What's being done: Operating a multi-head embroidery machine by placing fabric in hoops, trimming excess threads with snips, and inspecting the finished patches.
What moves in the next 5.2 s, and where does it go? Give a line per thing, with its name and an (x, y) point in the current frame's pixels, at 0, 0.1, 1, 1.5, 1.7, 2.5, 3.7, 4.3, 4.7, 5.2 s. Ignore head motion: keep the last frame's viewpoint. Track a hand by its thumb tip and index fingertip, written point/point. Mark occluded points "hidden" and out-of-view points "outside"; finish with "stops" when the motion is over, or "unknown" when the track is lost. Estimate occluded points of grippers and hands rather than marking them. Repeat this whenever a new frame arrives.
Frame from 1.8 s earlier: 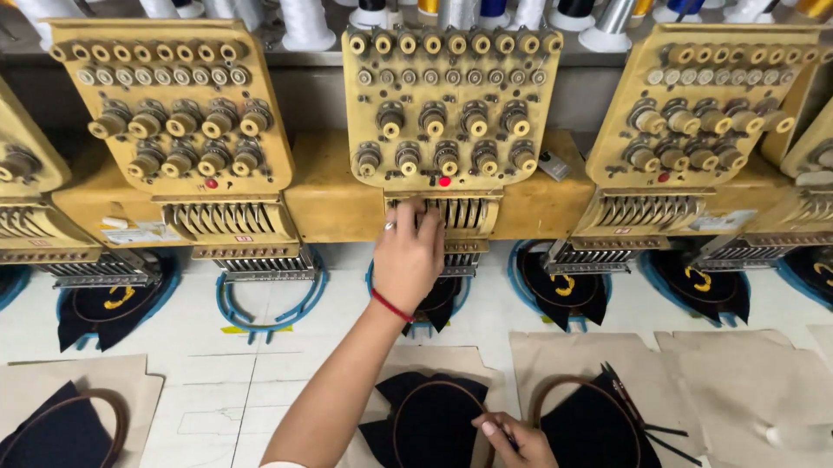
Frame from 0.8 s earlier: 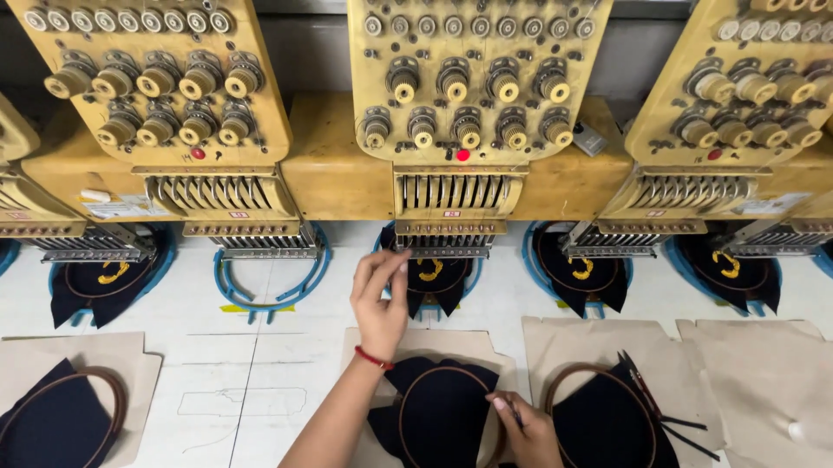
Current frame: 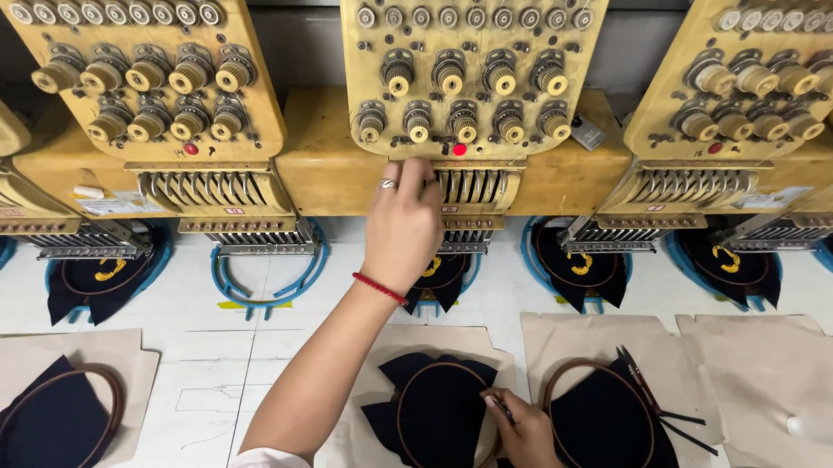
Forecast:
blue-handled thread snips: (504, 411) (508, 411) (472, 310) (472, 251) (469, 250) (461, 298) (456, 264) (459, 363) (485, 331) (477, 327)
left hand: (413, 201)/(427, 208) (424, 210)/(430, 221) (441, 289)/(445, 298) (434, 238)/(450, 238) (437, 238)/(448, 236) (438, 265)/(440, 274) (441, 256)/(440, 261) (433, 309)/(436, 316) (437, 286)/(442, 278) (440, 324)/(447, 300)
right hand: (490, 402)/(484, 394) (495, 399)/(486, 395) (444, 308)/(441, 303) (442, 229)/(442, 228) (442, 225)/(441, 224) (458, 280)/(428, 258) (440, 252)/(441, 248) (443, 361)/(442, 359) (463, 319)/(461, 319) (464, 330)/(463, 319)

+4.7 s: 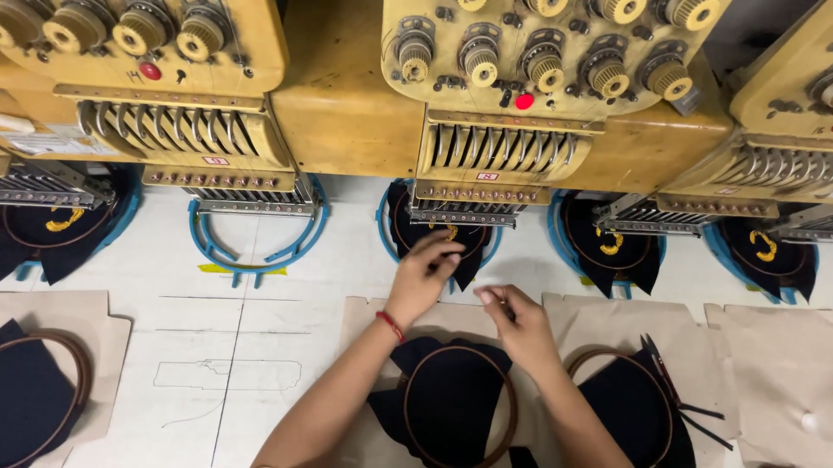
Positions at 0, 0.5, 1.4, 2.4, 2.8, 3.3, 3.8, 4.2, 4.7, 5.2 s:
blue-handled thread snips: (505, 309) (495, 303) (474, 294) (482, 322) stops
left hand: (455, 257)/(462, 249) (458, 300)/(468, 275) (450, 303)/(463, 273) (152, 343)/(175, 322) outside/(24, 420) (443, 240)/(454, 231) stops
right hand: (484, 296)/(481, 296) (484, 308)/(482, 295) (465, 295)/(460, 290) (461, 243)/(461, 244) (453, 231)/(457, 231) (459, 234)/(461, 235) stops

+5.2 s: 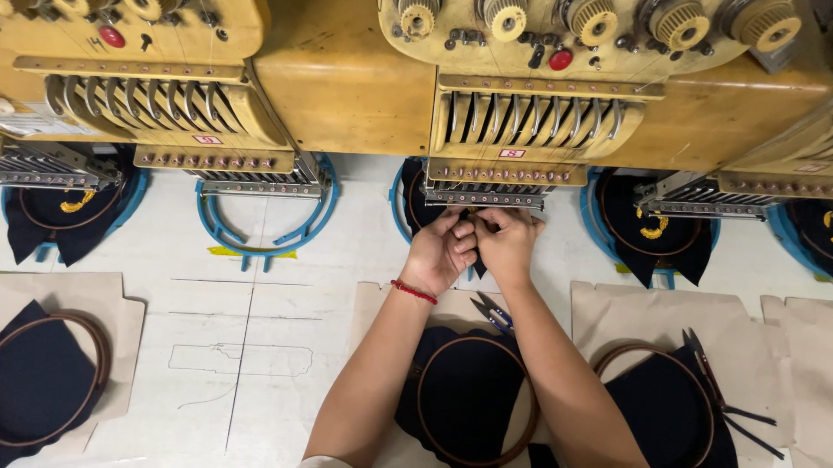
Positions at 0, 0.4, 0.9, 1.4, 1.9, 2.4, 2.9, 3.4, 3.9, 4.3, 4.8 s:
blue-handled thread snips: (496, 313) (496, 313) (496, 313) (496, 313) (496, 313) (496, 313) (496, 313) (498, 316) (499, 317) (512, 313) (540, 310)
left hand: (456, 217)/(470, 205) (457, 217)/(470, 206) (456, 217)/(470, 204) (456, 216)/(472, 202) (457, 215)/(471, 204) (459, 212)/(467, 208) (465, 190)/(468, 200) (456, 216)/(464, 219) (507, 195)/(506, 170) (518, 170)/(530, 185) (487, 284)/(482, 282)
right hand: (477, 216)/(478, 220) (477, 214)/(478, 219) (478, 216)/(478, 220) (476, 216)/(477, 218) (476, 214)/(477, 215) (471, 208)/(474, 210) (477, 198)/(477, 197) (485, 308)/(485, 288) (488, 312)/(490, 301) (501, 309)/(501, 300) (527, 312)/(529, 298)

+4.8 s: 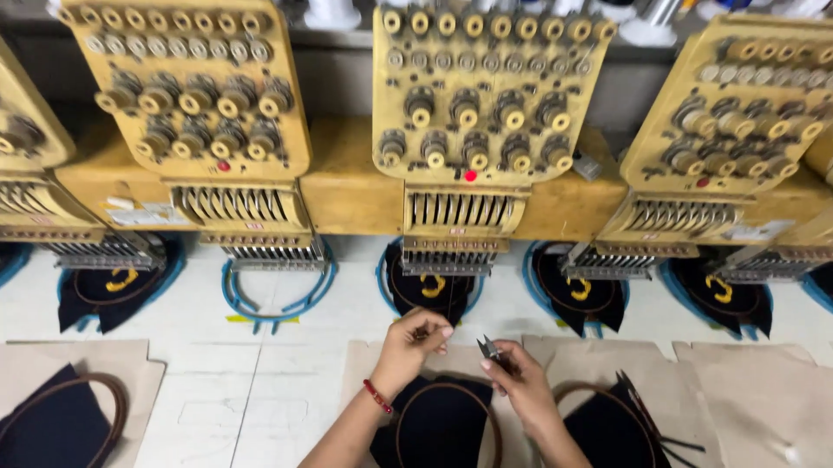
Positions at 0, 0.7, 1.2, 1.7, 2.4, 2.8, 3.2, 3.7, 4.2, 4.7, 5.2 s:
blue-handled thread snips: (496, 356) (471, 369) (468, 428) stops
clear spray bottle with black nozzle: hidden hidden (813, 456) (765, 398) (519, 192) (507, 178) (505, 183) (544, 278) (616, 368) (616, 369) (610, 364)
yellow embroidery thread: (450, 302) (451, 306) hidden hidden (453, 313) (452, 310) (451, 311) (443, 307) (446, 306) (449, 304) (453, 277)
left hand: (450, 331)/(446, 329) (449, 346)/(449, 341) (412, 346)/(414, 346) unknown
right hand: (486, 359)/(488, 350) (459, 374)/(453, 364) (756, 439)/outside (773, 401)/(794, 369) (522, 204)/(500, 138) (507, 197)/(494, 130) (509, 203)/(494, 136) (522, 280)/(545, 231) (601, 364)/(615, 352) (604, 357)/(635, 324) (463, 281)/(462, 275)

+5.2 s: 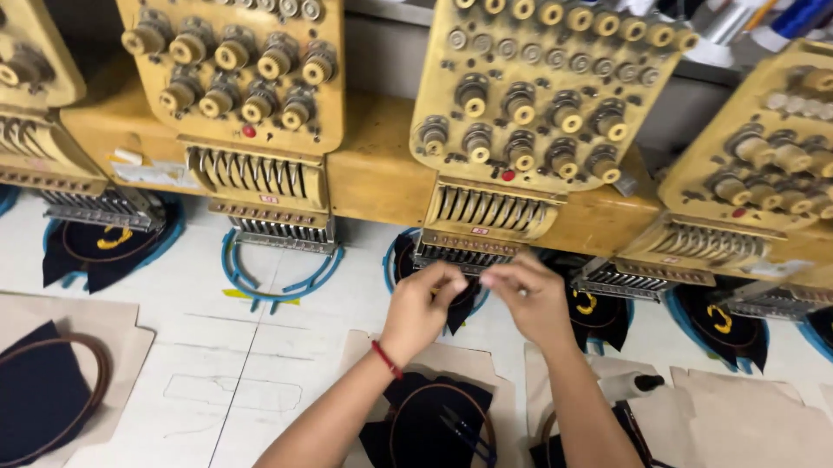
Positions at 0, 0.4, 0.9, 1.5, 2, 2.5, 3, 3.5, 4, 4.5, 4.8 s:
yellow embroidery thread: (471, 277) (477, 258) (478, 257) (478, 255) (479, 255) (478, 256) (470, 269) (464, 280) hidden hidden hidden
left hand: (465, 286)/(465, 285) (459, 261)/(466, 259) (465, 253)/(473, 257) (464, 252)/(473, 256) (464, 251)/(473, 257) (464, 250)/(474, 255) (461, 276)/(466, 282) (450, 287)/(458, 290) (456, 275)/(462, 279) stops
right hand: (482, 282)/(482, 276) (493, 251)/(491, 253) (495, 252)/(492, 257) (493, 253)/(491, 256) (494, 257)/(492, 260) (491, 257)/(490, 260) (476, 290)/(462, 274) (470, 278)/(471, 275) (478, 264)/(478, 264) stops

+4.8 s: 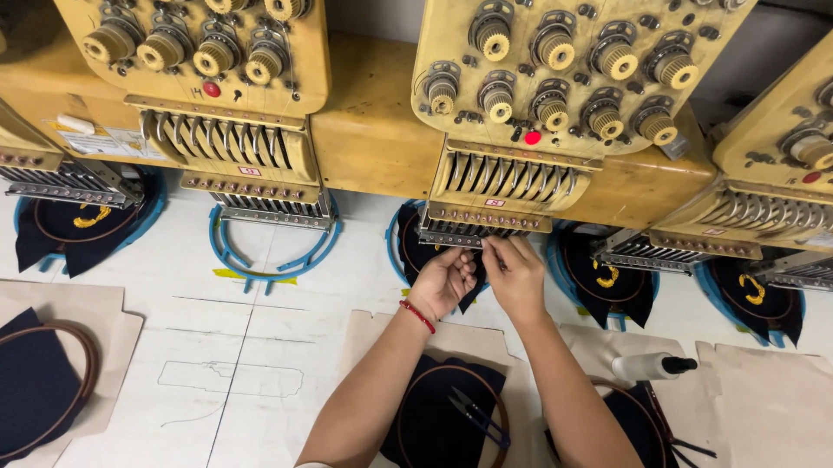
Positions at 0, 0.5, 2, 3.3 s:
right hand: (487, 240)/(487, 243) (481, 242)/(481, 242) (466, 253)/(467, 256) (465, 253)/(467, 256)

